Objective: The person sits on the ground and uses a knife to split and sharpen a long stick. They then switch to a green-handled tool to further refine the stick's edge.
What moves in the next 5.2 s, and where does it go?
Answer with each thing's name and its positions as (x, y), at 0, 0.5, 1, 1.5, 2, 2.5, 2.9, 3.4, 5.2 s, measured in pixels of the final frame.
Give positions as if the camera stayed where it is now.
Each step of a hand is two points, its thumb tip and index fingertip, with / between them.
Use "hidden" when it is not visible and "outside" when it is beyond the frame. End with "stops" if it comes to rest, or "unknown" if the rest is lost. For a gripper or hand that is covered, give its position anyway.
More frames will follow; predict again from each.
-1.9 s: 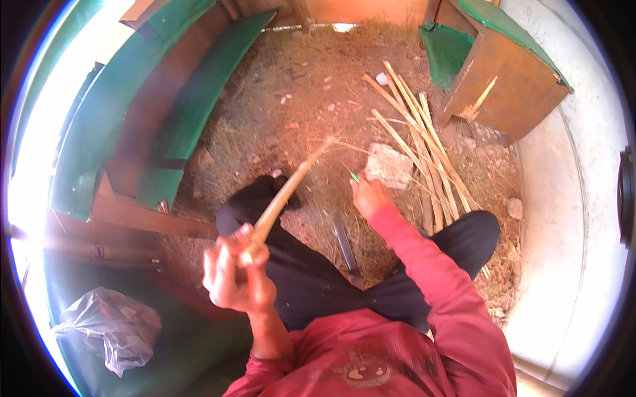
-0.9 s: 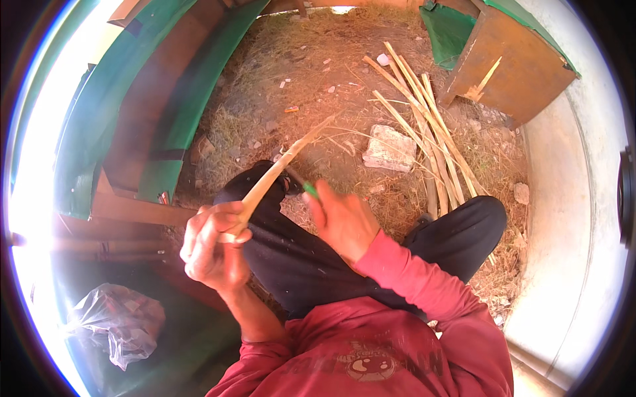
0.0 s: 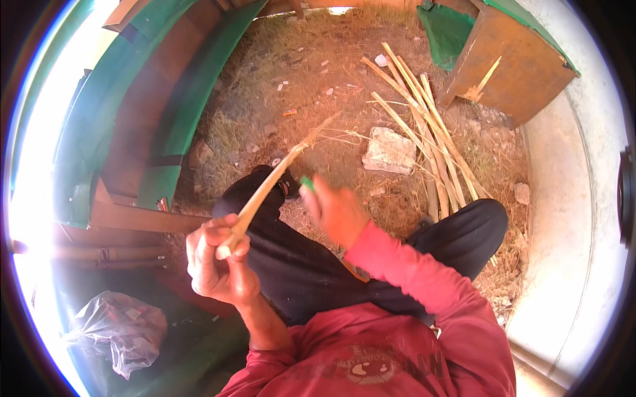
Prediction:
long bamboo strip: (272, 179) (269, 154) (263, 161) (267, 171) (277, 172) (288, 168) (296, 171) (287, 187) (279, 187)
green-handled knife: (305, 182) (307, 182) (276, 188) (275, 196) (274, 196) (378, 178) (304, 182) (312, 197) (355, 186)
left hand: (241, 234)/(224, 226) (210, 210)/(189, 203) (217, 209)/(197, 206) (204, 210)/(195, 229) (217, 205)/(208, 223) (229, 217)/(222, 234) (263, 207)/(248, 219) (246, 245)/(220, 246) (291, 200)/(262, 188)
right hand: (317, 186)/(325, 182) (307, 200)/(318, 190) (286, 195)/(299, 190) (283, 207)/(294, 199) (281, 209)/(294, 202) (351, 192)/(360, 187) (310, 194)/(318, 187) (323, 200)/(330, 192) (344, 198)/(344, 199)

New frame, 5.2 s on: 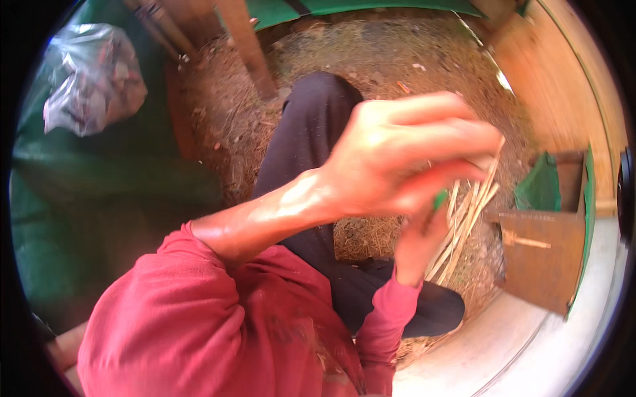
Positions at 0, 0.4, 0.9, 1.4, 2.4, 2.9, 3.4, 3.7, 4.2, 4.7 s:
long bamboo strip: (487, 162) (462, 163) (438, 136) (442, 144) (437, 134) (430, 126) (432, 131) (429, 128) (436, 145) (433, 141)
green-handled knife: (439, 198) (459, 187) (418, 166) (397, 155) (413, 156) (399, 140) (416, 174) (406, 157) (416, 169) (401, 159)
left hand: (467, 173)/(485, 148) (453, 168)/(472, 137) (396, 149)/(390, 122) (390, 156)/(380, 121) (375, 125)/(378, 102) (369, 116)/(366, 101) (372, 128)/(368, 102) (371, 129)/(365, 106) (380, 141)/(377, 123) (374, 144)/(379, 120)
right hand: (425, 196)/(418, 195) (431, 182)/(428, 183) (404, 171)/(410, 176) (387, 162)/(397, 170) (402, 157)/(407, 162) (403, 146)/(408, 152) (408, 180)/(413, 182) (386, 169)/(395, 172) (400, 170)/(408, 177) (389, 169)/(400, 171)

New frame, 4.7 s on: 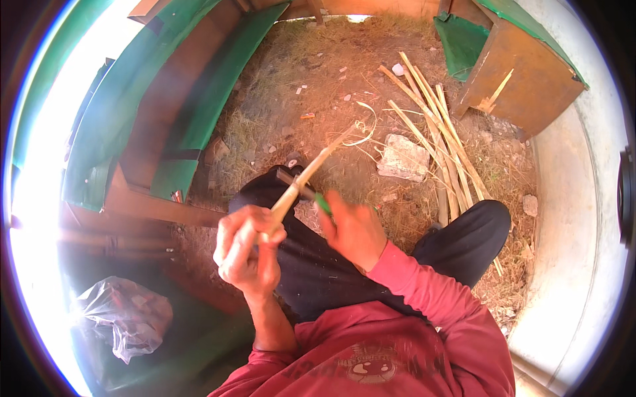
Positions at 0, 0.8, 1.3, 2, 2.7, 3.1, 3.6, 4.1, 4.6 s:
long bamboo strip: (304, 178) (288, 180) (299, 181) (294, 186) (312, 180) (302, 181) (308, 184) (294, 183) (309, 181)
green-handled knife: (316, 198) (302, 210) (329, 188) (339, 179) (403, 173) (322, 221) (307, 213) (340, 192) (306, 202)
left hand: (276, 223)/(259, 213) (265, 225)/(249, 215) (275, 229)/(257, 220) (271, 228)/(256, 220) (284, 241)/(267, 235) (280, 229)/(262, 221) (285, 228)/(273, 223) (272, 230)/(259, 225) (286, 232)/(271, 226)
right hand: (316, 212)/(325, 204) (311, 216)/(321, 211) (327, 200)/(337, 199) (334, 189)/(343, 187) (387, 175)/(393, 178) (318, 231)/(326, 225) (312, 222)/(323, 216) (334, 204)/(346, 200) (313, 211)/(322, 204)

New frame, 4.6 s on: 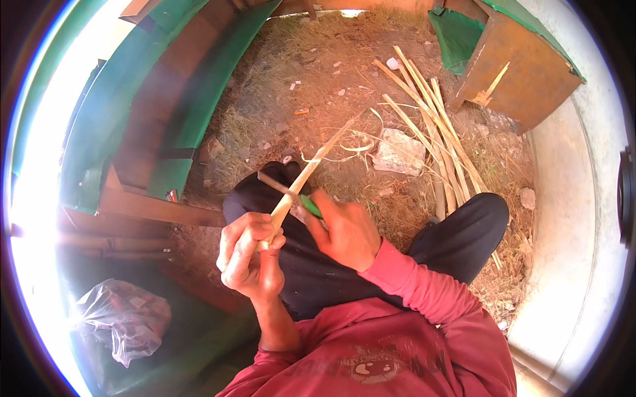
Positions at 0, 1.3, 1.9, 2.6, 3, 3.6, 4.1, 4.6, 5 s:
green-handled knife: (301, 198) (311, 215) (299, 199) (308, 199) (329, 186) (321, 183) (310, 201) (326, 184) (341, 173)
left hand: (281, 230)/(265, 224) (269, 228)/(247, 218) (272, 227)/(250, 220) (260, 224)/(243, 231) (260, 226)/(243, 233) (253, 222)/(236, 228) (268, 227)/(249, 232) (262, 227)/(242, 231) (261, 229)/(243, 232)
right hand: (308, 208)/(318, 200) (309, 219)/(319, 214) (311, 210)/(318, 203) (310, 214)/(319, 205) (324, 197)/(334, 192) (322, 196)/(330, 190) (319, 204)/(330, 202) (328, 198)/(336, 193) (345, 176)/(355, 177)

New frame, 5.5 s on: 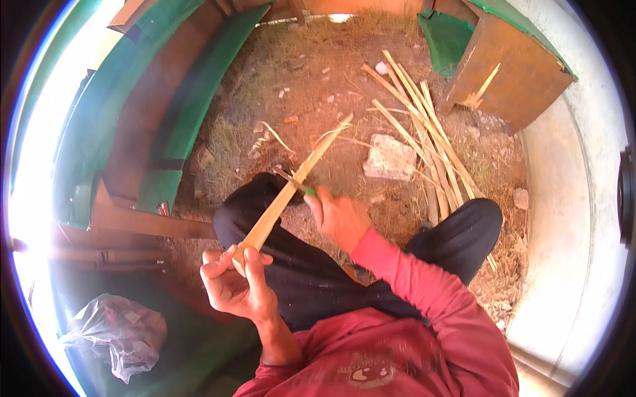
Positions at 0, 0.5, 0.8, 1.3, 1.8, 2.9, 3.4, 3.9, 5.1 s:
long bamboo strip: (288, 192) (297, 193) (288, 196) (300, 190) (291, 191) (290, 188) (290, 216) (284, 222) (293, 245)
green-handled knife: (307, 190) (304, 205) (312, 206) (302, 230) (295, 216) (362, 159) (372, 168) (362, 190) (346, 223)
left hand: (252, 250)/(235, 254) (266, 253)/(247, 251) (270, 255)/(249, 249) (284, 254)/(262, 247) (273, 248)/(257, 244) (253, 250)/(233, 242) (229, 317)/(198, 294) (222, 305)/(201, 281) (275, 302)/(252, 294)
right hand: (309, 200)/(323, 200) (308, 218)/(324, 215) (311, 229)/(324, 226) (306, 235)/(319, 230) (302, 217)/(319, 213) (359, 169)/(360, 174) (364, 168)/(369, 175) (350, 191)/(357, 196) (338, 233)/(347, 230)

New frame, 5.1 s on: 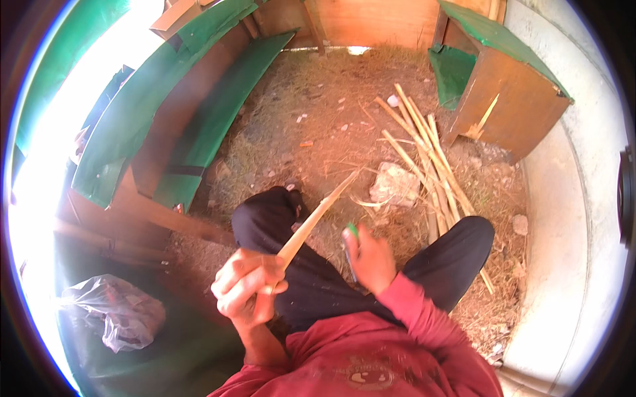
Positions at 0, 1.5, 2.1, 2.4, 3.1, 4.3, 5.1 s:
long bamboo strip: (309, 224) (303, 213) (301, 219) (294, 213) (306, 219) (314, 222) (315, 212)
green-handled knife: (352, 228) (326, 224) (327, 229) (336, 218) (302, 253) (307, 266) (328, 237)
left hand: (287, 272)/(270, 261) (278, 270)/(257, 250) (286, 274)/(266, 251) (271, 267)/(251, 246) (290, 268)/(271, 257) (299, 277)/(263, 267) (295, 272)/(256, 262)
right hand: (344, 236)/(352, 235) (323, 225)/(335, 225) (324, 231)/(335, 230) (332, 226)/(343, 227) (305, 270)/(316, 264) (308, 276)/(325, 272) (323, 247)/(329, 246)

